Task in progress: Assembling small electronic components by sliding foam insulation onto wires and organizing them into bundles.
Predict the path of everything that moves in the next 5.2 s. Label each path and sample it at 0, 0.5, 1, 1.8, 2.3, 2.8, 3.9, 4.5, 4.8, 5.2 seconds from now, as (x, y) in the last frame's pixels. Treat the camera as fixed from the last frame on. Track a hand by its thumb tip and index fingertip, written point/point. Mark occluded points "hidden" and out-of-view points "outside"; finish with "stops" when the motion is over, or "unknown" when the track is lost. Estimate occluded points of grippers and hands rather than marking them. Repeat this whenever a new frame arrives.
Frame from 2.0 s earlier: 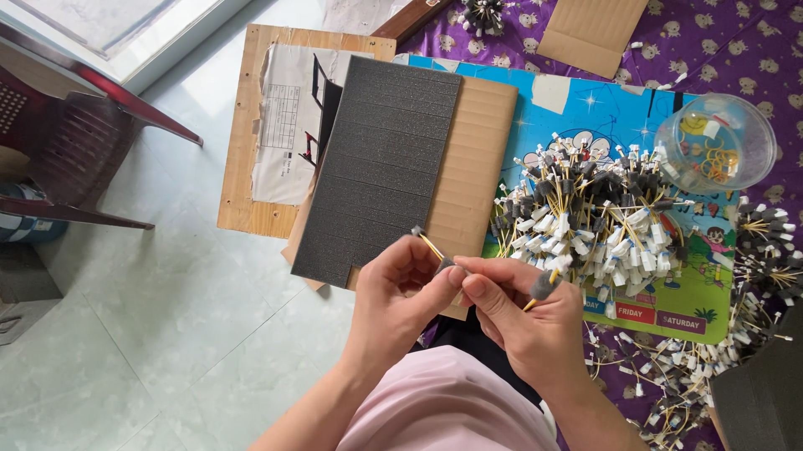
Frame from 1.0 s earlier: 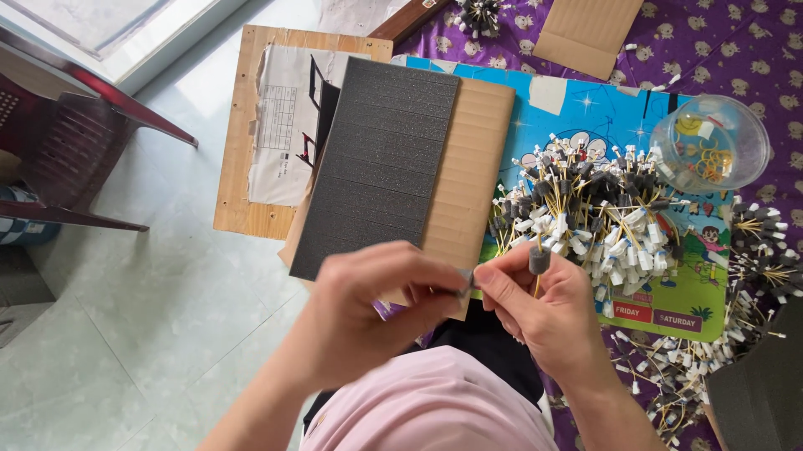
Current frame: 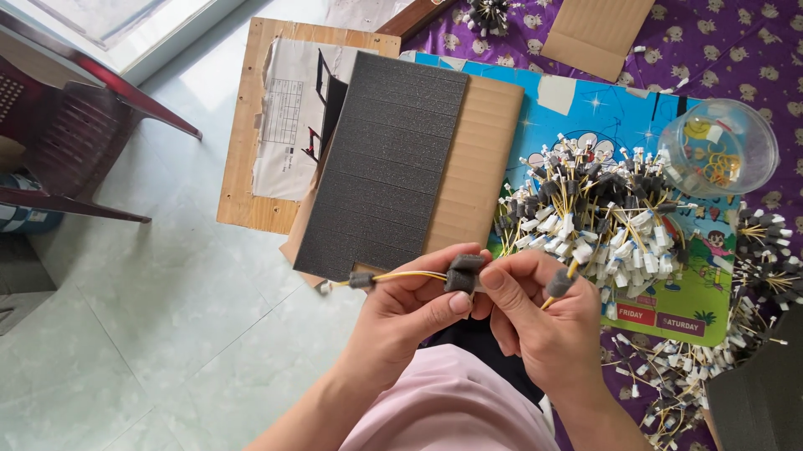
bunch of foam-wrapped yellow wires: (556, 291) (536, 264) (490, 274) (433, 264) (520, 253) (590, 240) (528, 298) (519, 308) (527, 303) (525, 305)
yellow wire with white connectors: (408, 273) (438, 266) hidden hidden hidden hidden hidden hidden hidden hidden
gray foam strip: (463, 273) (451, 305) hidden hidden hidden hidden hidden hidden hidden hidden
gray foam strip: hidden hidden hidden (325, 266) (333, 327) (361, 307) (424, 291) (434, 272) (419, 266) (449, 275)
yellow wire with white connectors: hidden hidden hidden hidden hidden (552, 168) (425, 236) (438, 234) (437, 257) (426, 240)
left hand: (468, 302)/(483, 252) (475, 323)/(455, 307) (423, 289)/(409, 260) (286, 288)/(303, 276) (293, 292)/(320, 313) (375, 292)/(362, 215) (439, 273)/(410, 213) (462, 277)/(435, 235) (438, 278)/(406, 233) (454, 286)/(434, 240)
right hand: (490, 273)/(486, 284) (515, 271)/(478, 253) (468, 241)/(455, 266) (437, 271)/(431, 241) (508, 246)/(496, 234) (564, 216)/(559, 224) (476, 284)/(487, 277) (464, 295)/(472, 290) (478, 281)/(478, 284) (466, 289)/(479, 289)

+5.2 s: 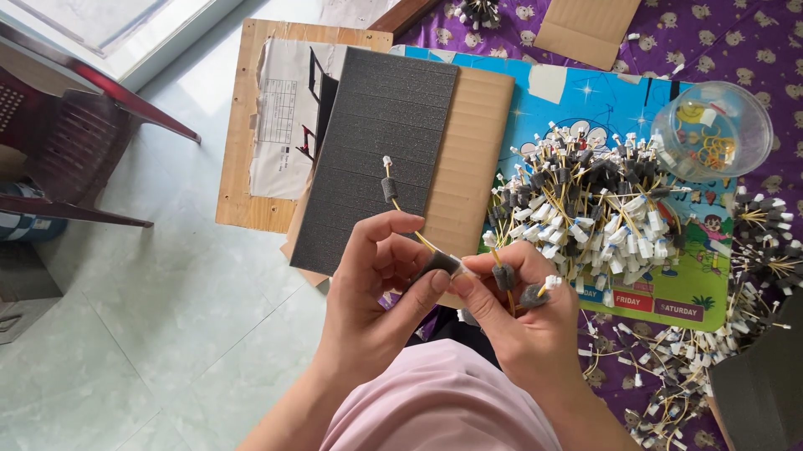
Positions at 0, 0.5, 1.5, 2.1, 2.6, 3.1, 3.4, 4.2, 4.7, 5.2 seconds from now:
bunch of foam-wrapped yellow wires: (516, 294) (512, 311) (523, 299) (529, 291) (523, 298) (507, 291) (497, 278) (441, 266) (586, 235) (519, 286)
gray foam strip: (437, 266) (440, 265) (448, 286) (455, 264) (449, 273) (432, 288) hidden hidden hidden hidden
yellow wire with white connectors: (414, 232) (410, 227) (464, 290) (394, 237) (387, 258) (377, 287) hidden hidden hidden hidden
gray foam strip: hidden hidden hidden hidden hidden hidden hidden (266, 238) (378, 271) (420, 266)
left hand: (442, 277)/(421, 231) (443, 275)/(403, 266) (437, 283)/(446, 263) (435, 291)/(449, 245) (443, 304)/(442, 233) (440, 303)/(428, 267) (484, 337)/(477, 316) (235, 251)/(226, 235) (346, 274)/(358, 252) (430, 277)/(418, 192)
right hand: (456, 280)/(469, 280) (457, 293)/(468, 283) (471, 290)/(476, 299) (487, 282)/(483, 275) (474, 289)/(477, 281) (468, 268)/(461, 282) (461, 244)/(463, 278) (441, 270)/(434, 256) (565, 237)/(580, 226) (496, 242)/(479, 237)

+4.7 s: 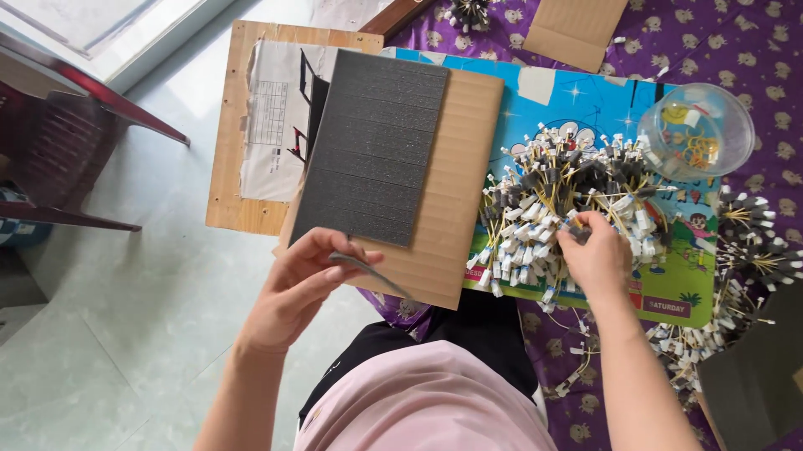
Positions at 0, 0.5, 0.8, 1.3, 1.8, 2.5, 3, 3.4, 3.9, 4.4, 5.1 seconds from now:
bunch of foam-wrapped yellow wires: (577, 233) (512, 284) (517, 276) (515, 301) (507, 315) (513, 310) (531, 283) (525, 305) (520, 303) (509, 297) (515, 280)
gray foam strip: (371, 271) (413, 265) (401, 268) (447, 259) (431, 260) (426, 277) (460, 265) (460, 256) (447, 272) (440, 283) hidden
yellow wire with white connectors: hidden (445, 217) (462, 209) (422, 217) (413, 218) (396, 320) (431, 232) (400, 238) (385, 273) (381, 292) hidden
left hand: (339, 273)/(351, 251) (424, 275)/(410, 192) (413, 262)/(391, 187) (453, 273)/(431, 201) (449, 266)/(406, 265) (403, 238)/(420, 223) (442, 303)/(452, 307) (440, 288)/(455, 261) (444, 302)/(446, 238) (446, 303)/(437, 265) (436, 260)/(412, 254)
right hand: (556, 236)/(571, 225) (488, 241)/(471, 236) (495, 231)/(480, 227) (480, 265)/(465, 237) (460, 285)/(450, 251) (459, 304)/(464, 311) (496, 244)/(500, 253) (489, 281)/(489, 275) (475, 277)/(475, 279) (477, 263)/(463, 272) (489, 229)/(479, 252)

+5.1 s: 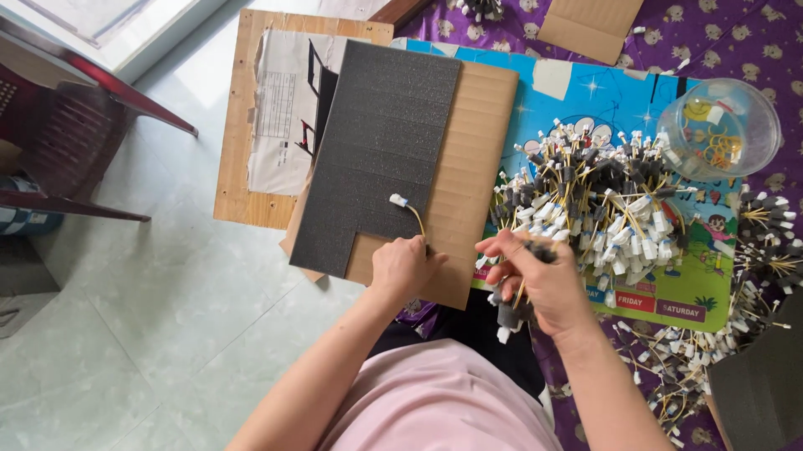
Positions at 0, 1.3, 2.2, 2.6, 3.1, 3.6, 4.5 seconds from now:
bunch of foam-wrapped yellow wires: (524, 282) (462, 277) (452, 306) (447, 291) (456, 303) (482, 278) (494, 299)
yellow wire with white connectors: (420, 225) (424, 285) (427, 329) (418, 316) (425, 339) (422, 251) (405, 228)
gray foam strip: hidden hidden (313, 231) (330, 242) (409, 263) (378, 280) (409, 293)
left hand: (443, 257)/(419, 250) (405, 246)/(390, 228) (279, 244)/(292, 228) (318, 253)/(331, 230) (393, 262)/(408, 248) (400, 263)/(397, 252) (430, 264)/(419, 270)
right hand: (498, 228)/(488, 252) (431, 263)/(435, 245) (418, 307)/(400, 275) (412, 290)/(395, 245) (428, 300)/(407, 269) (459, 233)/(446, 227) (444, 270)/(458, 261)

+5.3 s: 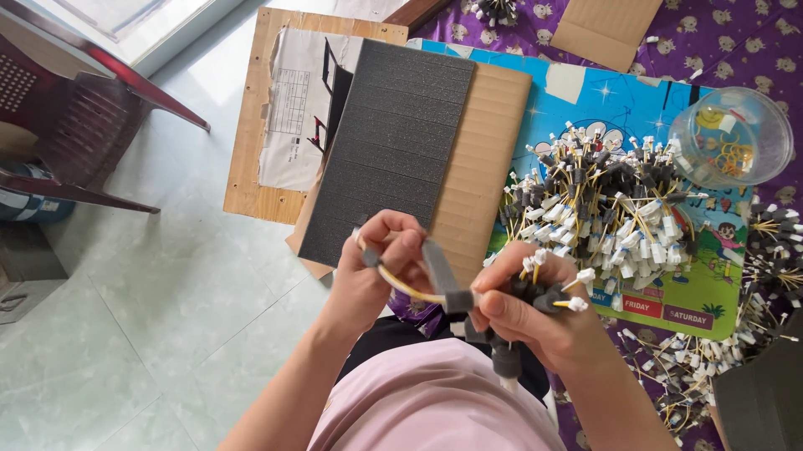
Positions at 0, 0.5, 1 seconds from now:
yellow wire with white connectors: (401, 286) (392, 314) (421, 229)
gray foam strip: (445, 278) (455, 277) (477, 260)
left hand: (414, 235)/(420, 241) (445, 280)/(451, 242) (451, 283)/(471, 274)
right hand: (489, 302)/(482, 294) (477, 293)/(483, 289) (506, 270)/(507, 264)

